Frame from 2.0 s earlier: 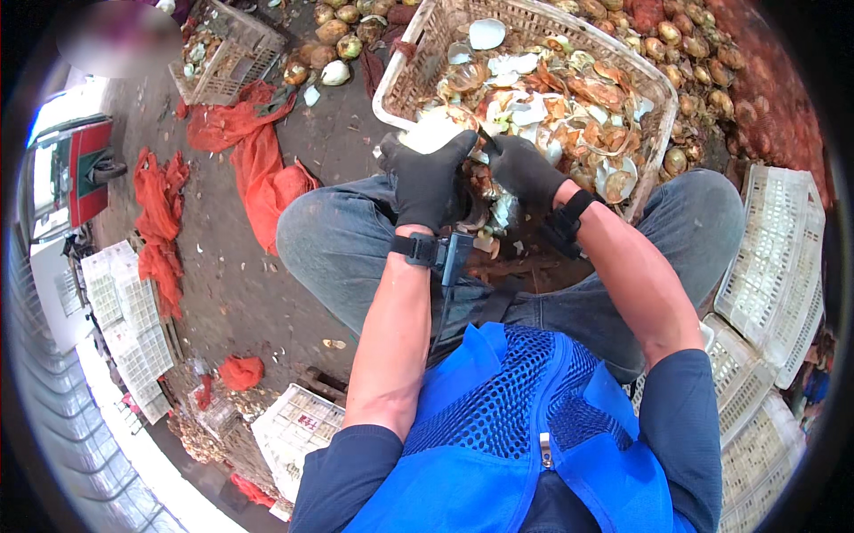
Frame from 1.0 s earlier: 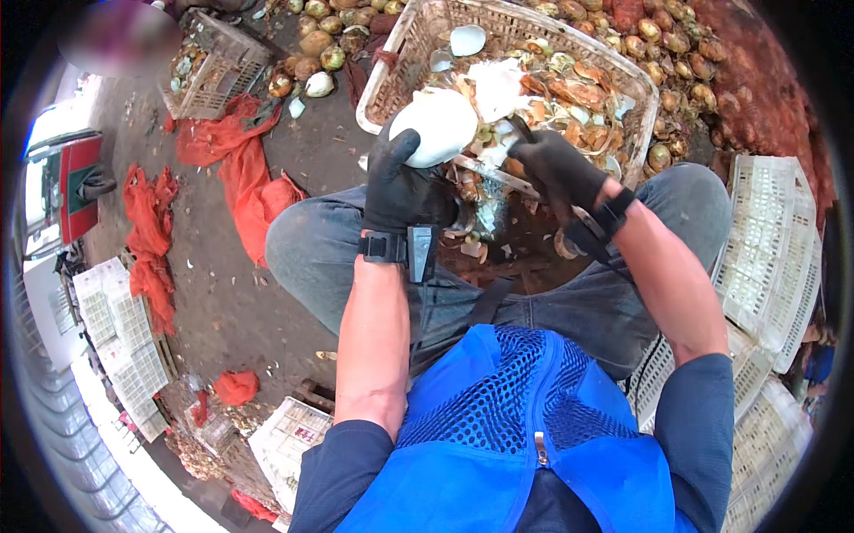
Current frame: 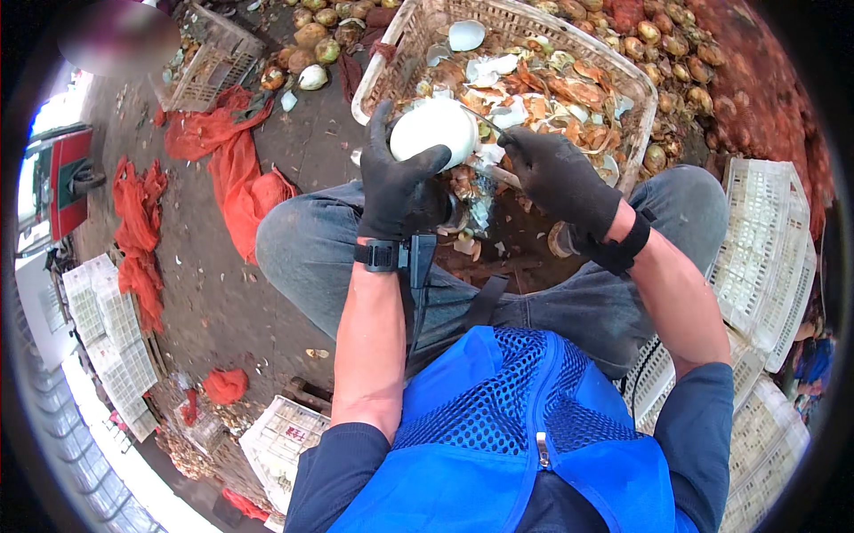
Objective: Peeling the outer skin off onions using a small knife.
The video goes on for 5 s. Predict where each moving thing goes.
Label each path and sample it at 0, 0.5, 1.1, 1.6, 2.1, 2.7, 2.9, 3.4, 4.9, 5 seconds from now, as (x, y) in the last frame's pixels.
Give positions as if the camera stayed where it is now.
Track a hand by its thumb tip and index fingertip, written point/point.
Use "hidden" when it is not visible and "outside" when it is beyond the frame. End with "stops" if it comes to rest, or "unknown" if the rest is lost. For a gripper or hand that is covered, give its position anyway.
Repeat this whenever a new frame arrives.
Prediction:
peeled white onion: (434, 133) (429, 133) (434, 135) (445, 146) (457, 154) (460, 159) (476, 165) (495, 184) (430, 101) (432, 100)
small dark knife: (494, 128) (492, 122) (498, 124) (503, 136) (530, 108) (549, 87) (512, 84) (514, 70) (516, 152) (520, 147)
left hand: (447, 148)/(393, 105) (428, 146)/(400, 106) (452, 159)/(393, 99) (468, 176)/(393, 99) (463, 188)/(407, 96) (462, 194)/(419, 101) (491, 207)/(430, 98) (487, 225)/(455, 103) (340, 122)/(418, 66) (344, 124)/(418, 65)
right hand: (515, 155)/(513, 153) (494, 147)/(494, 152) (517, 139)/(509, 126) (549, 152)/(519, 126) (559, 115)/(529, 98) (543, 119)/(542, 104) (508, 140)/(523, 113) (517, 99)/(534, 93) (524, 196)/(511, 195) (524, 195)/(506, 193)

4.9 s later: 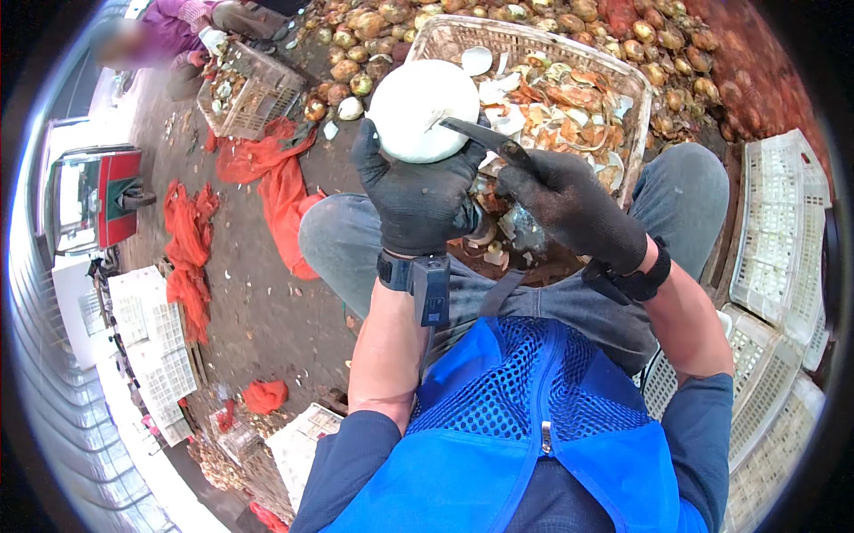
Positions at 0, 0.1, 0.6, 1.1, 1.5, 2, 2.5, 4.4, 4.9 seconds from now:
peeled white onion: (424, 111) (424, 109) (416, 108) (425, 108) (439, 119) (451, 124) (463, 123) (378, 96) (645, 83)
small dark knife: (496, 143) (499, 138) (481, 141) (499, 120) (523, 128) (514, 129) (517, 159) (600, 75) (764, 199)
left hand: (355, 128)/(417, 86) (357, 128)/(416, 86) (349, 130)/(414, 80) (362, 123)/(417, 81) (377, 127)/(426, 90) (376, 128)/(446, 90) (393, 122)/(459, 93) (315, 120)/(370, 78) (638, 139)/(631, 43)
right hand: (506, 176)/(500, 181) (505, 175)/(496, 179) (482, 178)/(473, 204) (501, 152)/(483, 191) (525, 159)/(532, 164) (514, 160)/(514, 155) (517, 191)/(512, 183) (589, 99)/(590, 98) (751, 192)/(746, 186)

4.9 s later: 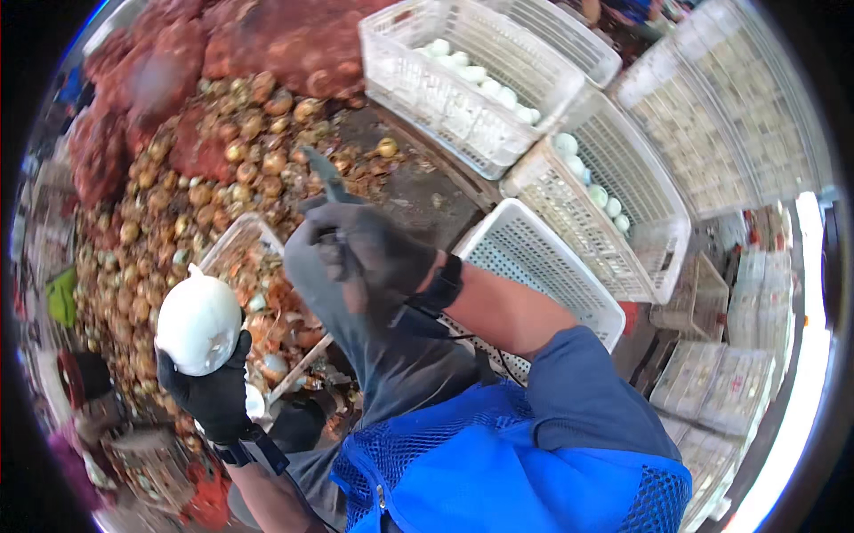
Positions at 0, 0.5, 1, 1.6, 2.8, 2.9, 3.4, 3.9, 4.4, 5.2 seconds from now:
peeled white onion: (199, 322) (612, 131) hidden hidden hidden hidden hidden hidden hidden hidden
small dark knife: (334, 189) (455, 270) (440, 251) (351, 169) (312, 100) (311, 101) (257, 130) (133, 271) (179, 391) (205, 336)
large brown-skinned onion: hidden hidden (301, 111) (301, 111) (301, 116) (300, 117) (230, 163) (139, 366) (200, 462) (232, 444)
left hand: (242, 340)/(167, 331) (573, 88)/(568, 101) (201, 296)/(207, 283) (210, 347)/(208, 340) (234, 347)/(232, 343) (234, 346)/(232, 342) (211, 319)/(203, 312) (135, 363)/(152, 313) (199, 447)/(200, 411) (241, 425)/(231, 410)
right hand: (316, 217)/(312, 218) (443, 235)/(443, 245) (424, 220)/(415, 219) (348, 187)/(349, 188) (310, 127)/(319, 98) (310, 127)/(318, 99) (259, 147)/(263, 157) (159, 322)/(163, 297) (207, 413)/(207, 399) (218, 352)/(229, 351)

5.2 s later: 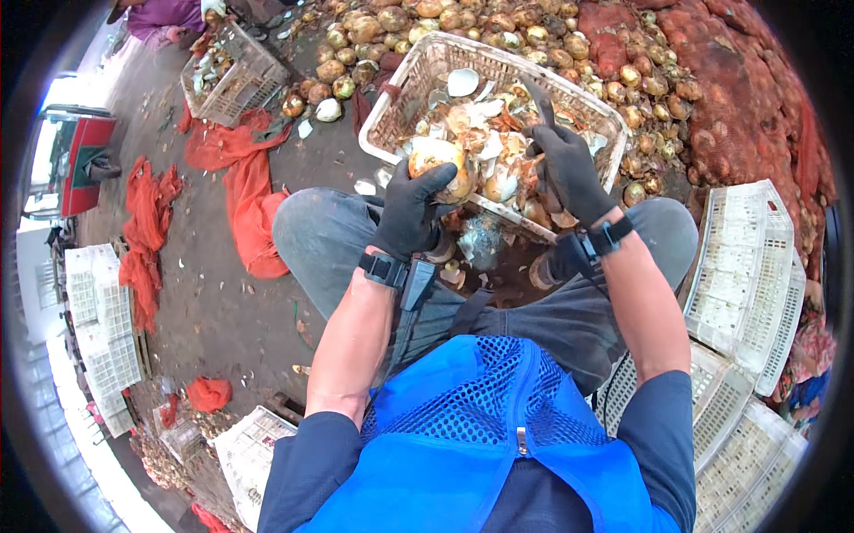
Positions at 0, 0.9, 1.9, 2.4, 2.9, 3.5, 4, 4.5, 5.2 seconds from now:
small dark knife: (544, 109) (489, 196) (468, 194) (468, 179) (475, 181) (469, 159) (590, 137) (499, 84) (469, 118)
large brown-skinned onion: (439, 169) (442, 176) (427, 184) (430, 182) (435, 180) (440, 170) (433, 168) (404, 141) (438, 155)
left hand: (451, 173)/(445, 150) (470, 193)/(441, 170) (437, 178)/(444, 169) (400, 166)/(442, 161) (403, 166)/(452, 159) (425, 169)/(449, 155) (409, 165)/(441, 158) (408, 160)/(439, 153) (464, 202)/(455, 149)
right hand: (534, 129)/(531, 140) (495, 213)/(496, 219) (480, 218)/(476, 206) (477, 192)/(474, 176) (479, 192)/(472, 171) (477, 176)/(480, 164) (565, 145)/(577, 156) (504, 106)/(515, 106) (475, 127)/(454, 150)

